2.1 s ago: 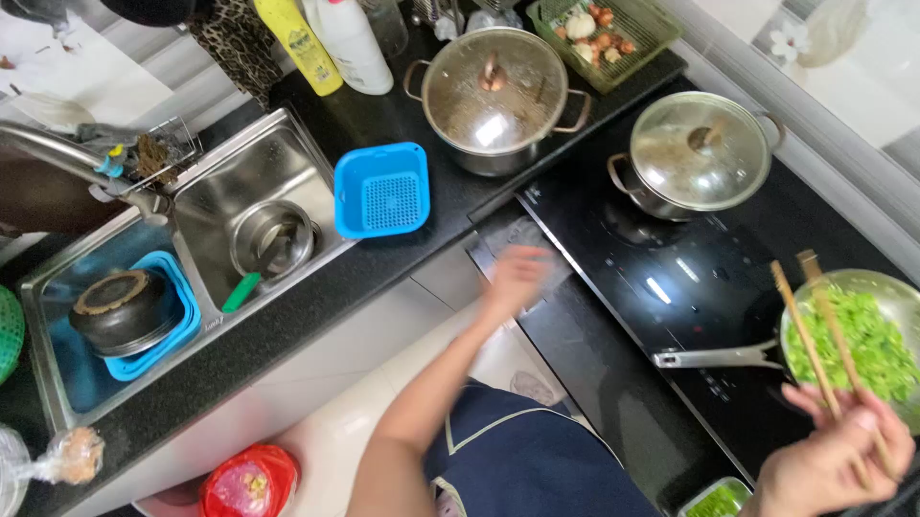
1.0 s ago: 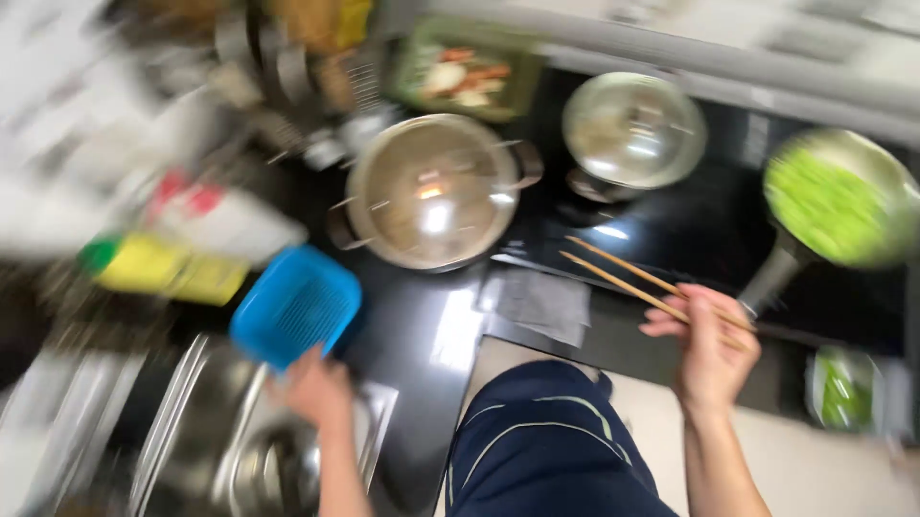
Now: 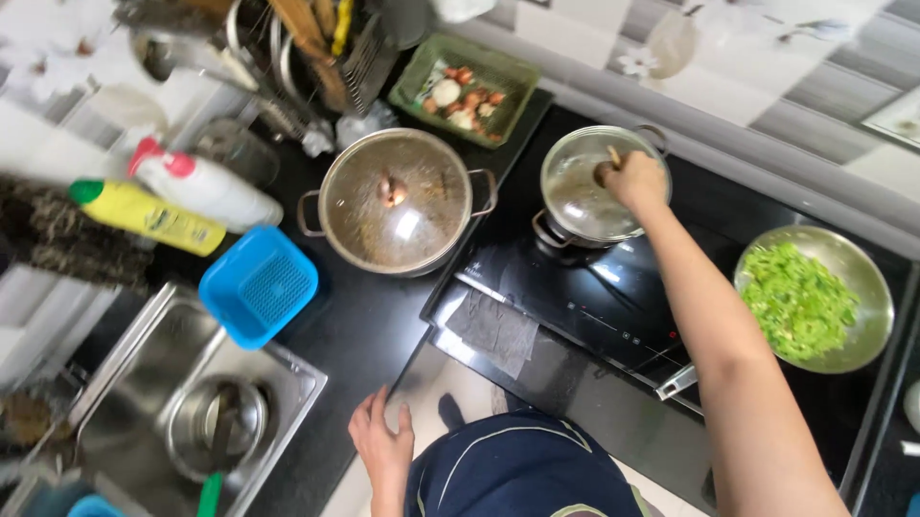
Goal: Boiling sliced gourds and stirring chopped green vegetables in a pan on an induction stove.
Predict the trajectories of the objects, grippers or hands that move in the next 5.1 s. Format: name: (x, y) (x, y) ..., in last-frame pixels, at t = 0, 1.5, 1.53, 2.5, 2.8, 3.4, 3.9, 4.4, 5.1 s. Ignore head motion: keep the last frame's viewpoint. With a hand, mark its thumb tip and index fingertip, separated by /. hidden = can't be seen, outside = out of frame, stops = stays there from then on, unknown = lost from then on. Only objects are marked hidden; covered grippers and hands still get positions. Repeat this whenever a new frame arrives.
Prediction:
pair of wooden chopsticks: (615, 158) (619, 156) (619, 156) (425, 343) (407, 335) (415, 349) (608, 231) (591, 251) (642, 218)
small glass pot lid: (604, 182) (602, 197) (602, 197) (362, 364) (345, 351) stops
left hand: (403, 409)/(384, 388) (364, 433)/(351, 416) (365, 433)/(351, 416) (310, 486)/(294, 475) (311, 491)/(296, 479) (322, 460)/(306, 443) (415, 398)/(409, 376) (583, 278)/(602, 250) (558, 242)/(559, 231)
right hand: (599, 169)/(616, 171) (603, 165)/(627, 164) (602, 166)/(626, 166) (359, 355)/(368, 347) (334, 347)/(353, 342) (341, 352)/(344, 341) (648, 198)/(609, 216) (592, 299)/(588, 272) (639, 217)/(641, 215)

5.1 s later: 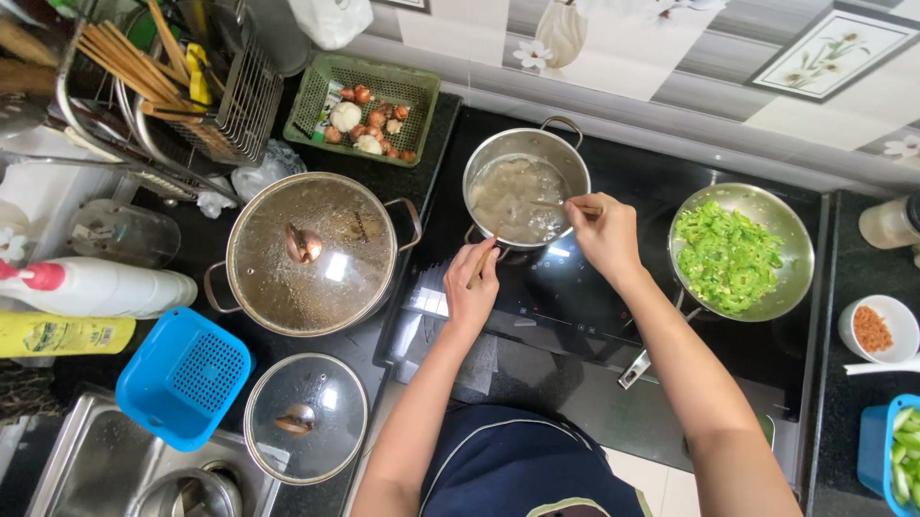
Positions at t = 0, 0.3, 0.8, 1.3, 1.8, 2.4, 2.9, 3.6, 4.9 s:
pair of wooden chopsticks: (572, 207) (564, 204) (568, 198) (571, 228) (568, 222) (563, 214) (567, 210) (573, 212) (524, 238)
left hand: (494, 251)/(492, 239) (494, 249)/(491, 239) (492, 246)/(490, 237) (512, 230)/(513, 221) (502, 230)/(505, 223) (491, 236)/(490, 227) (489, 233)/(488, 226) (492, 234)/(490, 227) (514, 227)/(515, 220)
right hand: (569, 205)/(571, 201) (561, 201)/(563, 198) (568, 197)/(564, 191) (566, 228)/(563, 223) (565, 222)/(563, 217) (563, 214)/(561, 209) (567, 208)/(564, 203) (571, 211)/(565, 208) (538, 241)/(540, 212)

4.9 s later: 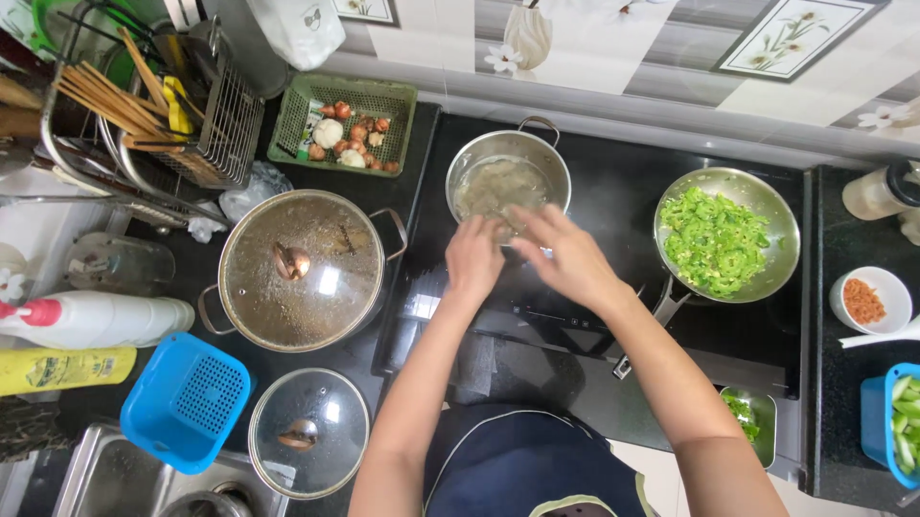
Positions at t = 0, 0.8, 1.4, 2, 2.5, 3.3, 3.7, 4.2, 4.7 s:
pair of wooden chopsticks: (506, 238) (524, 218) (507, 209) (533, 185) (569, 199) (615, 241) (830, 358) hidden hidden
left hand: (496, 229)/(498, 222) (472, 261)/(457, 266) (472, 257)/(464, 264) (472, 257)/(465, 265) (474, 258)/(467, 265) (480, 379)/(480, 372) (514, 378)/(512, 367) (575, 403)/(570, 387) (647, 423)/(639, 404)
right hand: (518, 240)/(518, 212) (530, 207)/(530, 209) (508, 199)/(506, 200) (530, 171)/(531, 167) (561, 196)/(560, 191) (613, 225)/(599, 218) (888, 386)/(867, 375) outside outside

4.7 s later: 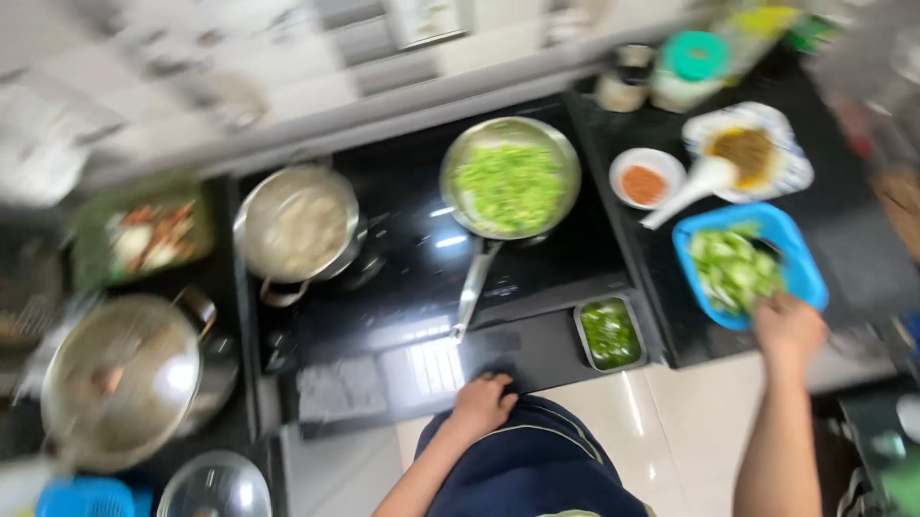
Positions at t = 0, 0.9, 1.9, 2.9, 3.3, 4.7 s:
pair of wooden chopsticks: hidden (776, 367) (807, 323) (585, 333) (475, 338) (385, 194)
blue square plastic basin: (747, 264) (747, 264) (648, 296) (419, 345) (397, 303) (321, 177)
small metal ladle: (770, 270) (810, 288) (827, 277) (718, 335) (657, 368) hidden
sliced green gourd pieces: (733, 267) (733, 267) (665, 293) (400, 354) (359, 318) (280, 226)
left hand: (513, 394)/(507, 379) (607, 360)/(610, 348) (629, 322)/(631, 314) (374, 401)/(382, 393) (323, 357)/(334, 346) (294, 298)/(288, 294)
right hand: (764, 298)/(770, 308) (779, 311)/(783, 321) (781, 289)/(790, 297) (732, 280)/(737, 280) (402, 301)/(417, 311) (328, 190)/(324, 141)

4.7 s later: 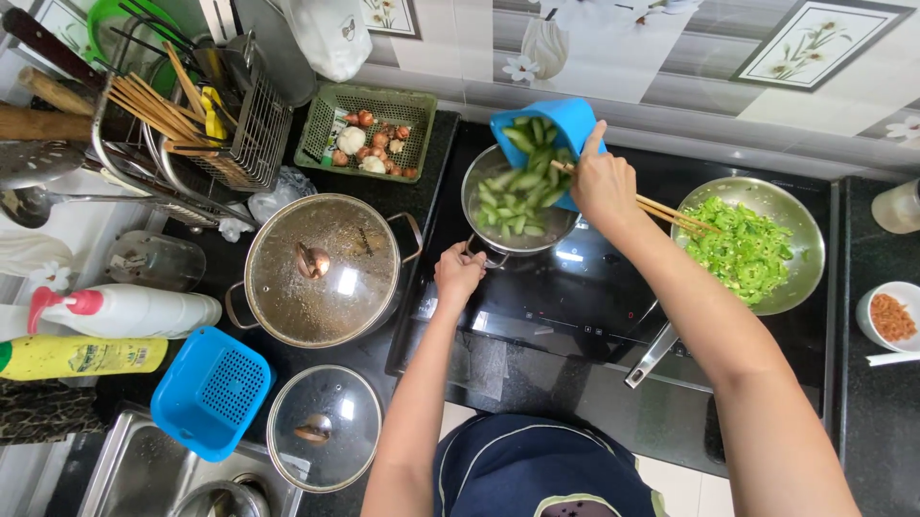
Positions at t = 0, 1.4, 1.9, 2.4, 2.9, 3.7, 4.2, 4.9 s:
pair of wooden chopsticks: (640, 203) (657, 186) (661, 173) (594, 178) (561, 178) (580, 216) (572, 217) (573, 235)
blue square plastic basin: (548, 148) (542, 163) (525, 148) (516, 149) (519, 152) (538, 156) (533, 152) (543, 162)
sliced green gourd pieces: (522, 187) (522, 210) stops
left hand: (484, 255)/(475, 247) (482, 243)/(450, 211) (481, 183)/(460, 162) (488, 190)/(488, 183) (489, 190)/(487, 192) (487, 191)/(468, 147) stops
right hand: (579, 172)/(608, 123) (590, 182)/(580, 130) (577, 176)/(580, 120) (618, 158)/(584, 164) (558, 183)/(559, 170) (556, 207)/(558, 193) (550, 211)/(553, 192) (552, 226)/(553, 207)

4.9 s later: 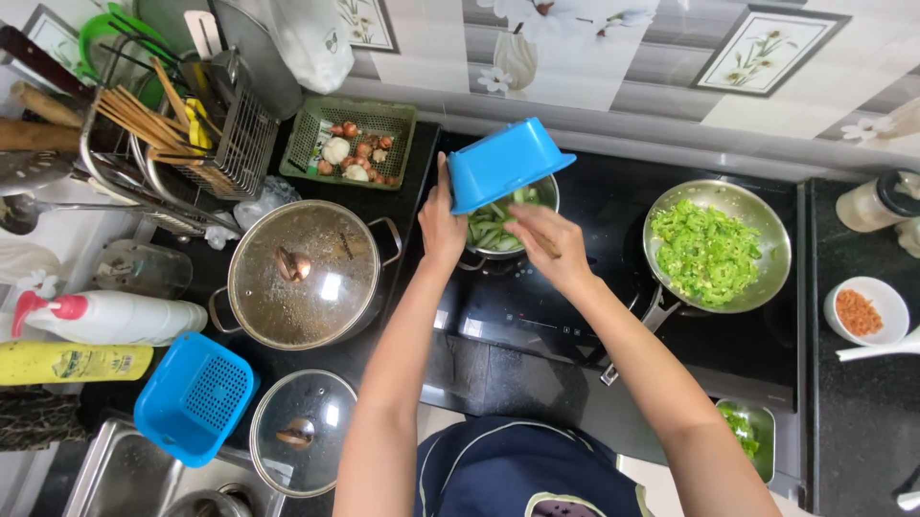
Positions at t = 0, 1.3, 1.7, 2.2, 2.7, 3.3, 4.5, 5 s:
pair of wooden chopsticks: (532, 234) hidden hidden hidden (287, 383) (274, 397) (556, 382) (558, 382)
blue square plastic colander: (194, 398) (194, 398) (194, 398) (194, 398) (156, 397) (155, 421) (200, 392) (200, 392)
blue square plastic basin: (506, 167) outside outside outside outside (169, 438) (229, 398) (229, 398)
left hand: (458, 201)/(438, 152) outside outside outside outside (174, 484)/(179, 474) (227, 462)/(192, 473) (330, 416)/(293, 407)
right hand: (511, 225)/(512, 208) (381, 356)/(381, 365) (343, 440)/(347, 430) (276, 402)/(288, 396) (233, 368)/(242, 368) (218, 383)/(228, 385) (534, 358)/(552, 314) (533, 361)/(553, 315)

